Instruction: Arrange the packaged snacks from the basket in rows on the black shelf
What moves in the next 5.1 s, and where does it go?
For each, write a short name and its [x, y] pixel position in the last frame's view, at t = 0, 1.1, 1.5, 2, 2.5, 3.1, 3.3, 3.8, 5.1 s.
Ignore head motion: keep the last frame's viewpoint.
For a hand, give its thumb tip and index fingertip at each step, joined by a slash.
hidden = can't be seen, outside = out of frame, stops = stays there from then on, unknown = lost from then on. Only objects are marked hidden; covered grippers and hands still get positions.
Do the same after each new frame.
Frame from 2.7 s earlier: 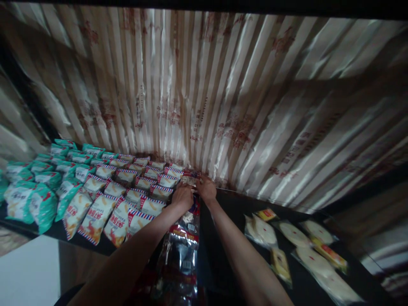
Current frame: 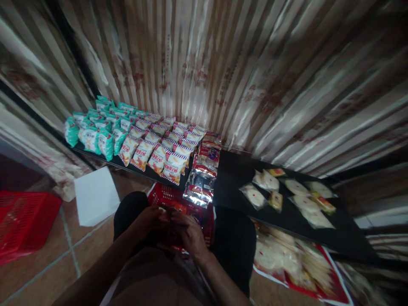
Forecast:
red snack packet: [170, 216] [218, 157] [215, 145] [213, 146] [211, 145] [211, 143] [210, 143] [212, 142] [211, 145]
left hand: [169, 215]/[167, 215] [213, 165]/[208, 154] [212, 154]/[212, 147] unknown
right hand: [180, 226]/[171, 219] [229, 151]/[236, 145] [224, 140]/[223, 136] [219, 139]/[217, 136] [212, 140]/[212, 138] [209, 139]/[210, 137] [209, 139]/[211, 137] [218, 140]/[217, 138] unknown

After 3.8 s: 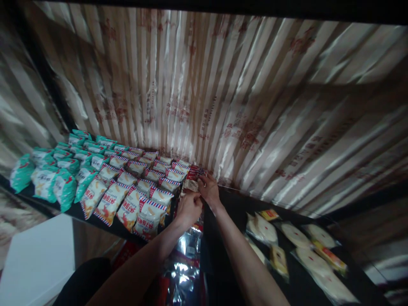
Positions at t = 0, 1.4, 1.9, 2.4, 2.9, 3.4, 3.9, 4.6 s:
red snack packet: hidden hidden [148, 297] [138, 297] [167, 271] [193, 237] [196, 194] [193, 192]

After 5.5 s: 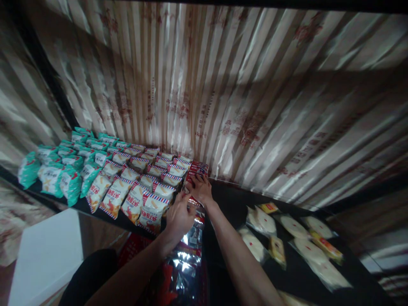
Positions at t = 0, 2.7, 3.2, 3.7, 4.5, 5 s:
red snack packet: hidden hidden [153, 298] outside [163, 270] [198, 239]

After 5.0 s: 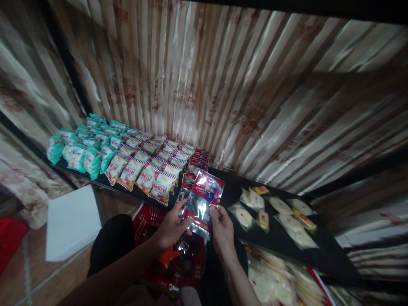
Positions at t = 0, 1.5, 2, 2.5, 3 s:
red snack packet: [202, 202] [194, 174] [192, 179] stops
left hand: [193, 218]/[188, 200] [190, 192]/[188, 185] [187, 196]/[185, 187] [187, 192]/[185, 190] [185, 194]/[185, 193]
right hand: [211, 206]/[210, 212] [189, 173]/[192, 167] stops

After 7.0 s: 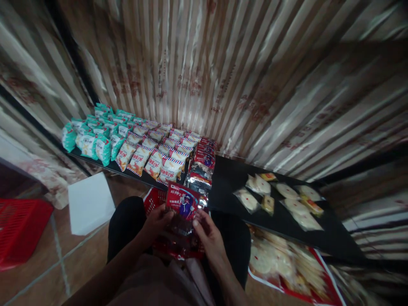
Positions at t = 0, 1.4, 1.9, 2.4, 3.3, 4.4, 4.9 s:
red snack packet: [181, 212] [219, 208] [211, 219] [199, 222] [197, 215] [222, 168] [205, 160]
left hand: [174, 214]/[173, 216] [208, 218]/[207, 204] [202, 230]/[203, 228] [192, 228]/[192, 227] [190, 217]/[190, 217] [214, 181]/[213, 170] [211, 190]/[208, 176]
right hand: [195, 221]/[196, 210] [229, 207]/[231, 204] [223, 217]/[224, 211] [210, 217]/[207, 213] [211, 213]/[210, 207] [229, 167]/[231, 168] [216, 159]/[217, 157]

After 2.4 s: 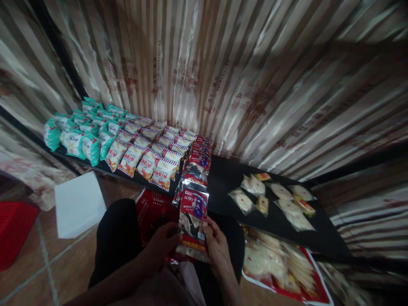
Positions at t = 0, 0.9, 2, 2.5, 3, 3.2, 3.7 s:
red snack packet: [193, 223] [191, 215] [218, 166] [201, 158] [199, 158] [200, 157] [200, 152]
left hand: [185, 234]/[185, 232] [183, 222]/[184, 221] [209, 183]/[208, 171] [206, 192]/[203, 177] [203, 193]/[202, 178] stops
right hand: [204, 222]/[202, 215] [206, 217]/[205, 210] [225, 168]/[227, 169] [212, 159]/[213, 157] [205, 159]/[209, 155] [198, 159]/[202, 152] [190, 155]/[195, 150]

